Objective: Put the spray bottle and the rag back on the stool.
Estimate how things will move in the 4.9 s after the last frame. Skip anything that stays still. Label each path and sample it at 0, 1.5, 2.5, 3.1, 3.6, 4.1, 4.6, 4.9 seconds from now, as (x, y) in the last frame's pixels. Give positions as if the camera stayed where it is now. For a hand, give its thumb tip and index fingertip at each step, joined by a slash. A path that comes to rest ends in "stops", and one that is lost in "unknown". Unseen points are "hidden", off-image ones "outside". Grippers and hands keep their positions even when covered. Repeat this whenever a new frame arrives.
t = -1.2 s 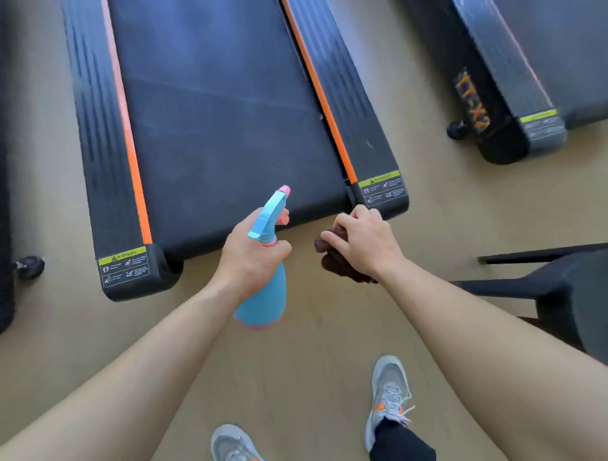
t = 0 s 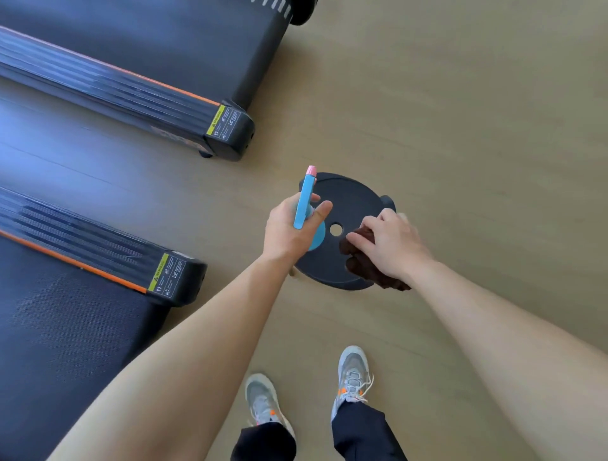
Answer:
blue spray bottle with pink nozzle: (308, 217) (320, 224) stops
brown rag: (368, 261) (380, 305) (397, 366) (393, 355) (307, 416) (360, 344) (357, 346) (341, 329)
left hand: (328, 200)/(316, 193) (348, 295)/(373, 275) (357, 271)/(406, 277) (286, 294)/(317, 258) (300, 328)/(371, 268) (244, 314)/(250, 324) (214, 259)/(239, 272) (149, 251)/(203, 257)
right hand: (349, 232)/(361, 236) (381, 313)/(383, 275) (434, 357)/(436, 312) (469, 337)/(456, 268) (363, 360)/(380, 401) (449, 260)/(484, 278) (481, 322)/(495, 337) (491, 369)/(514, 370)

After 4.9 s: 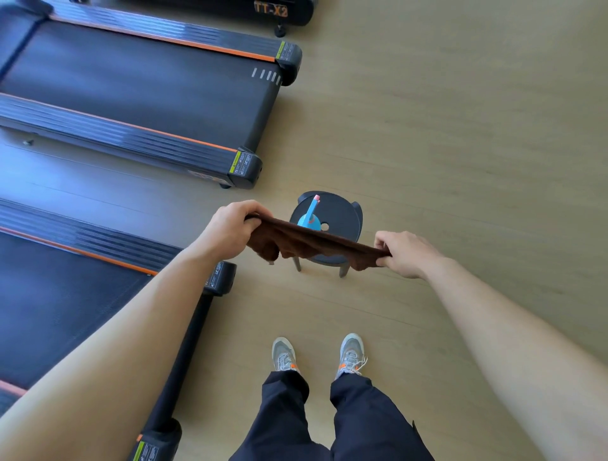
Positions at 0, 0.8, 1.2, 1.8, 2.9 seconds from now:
brown rag: (316, 243) (331, 269) (325, 253) (364, 256) (344, 239)
left hand: (253, 219)/(269, 220) (321, 254)/(321, 253) (310, 265)/(321, 254) (324, 248)/(323, 247) (325, 252)/(328, 251)
right hand: (378, 259)/(383, 256) (329, 259)/(327, 256) (339, 258)/(328, 252) (398, 244)/(387, 248) (368, 248)/(359, 247)

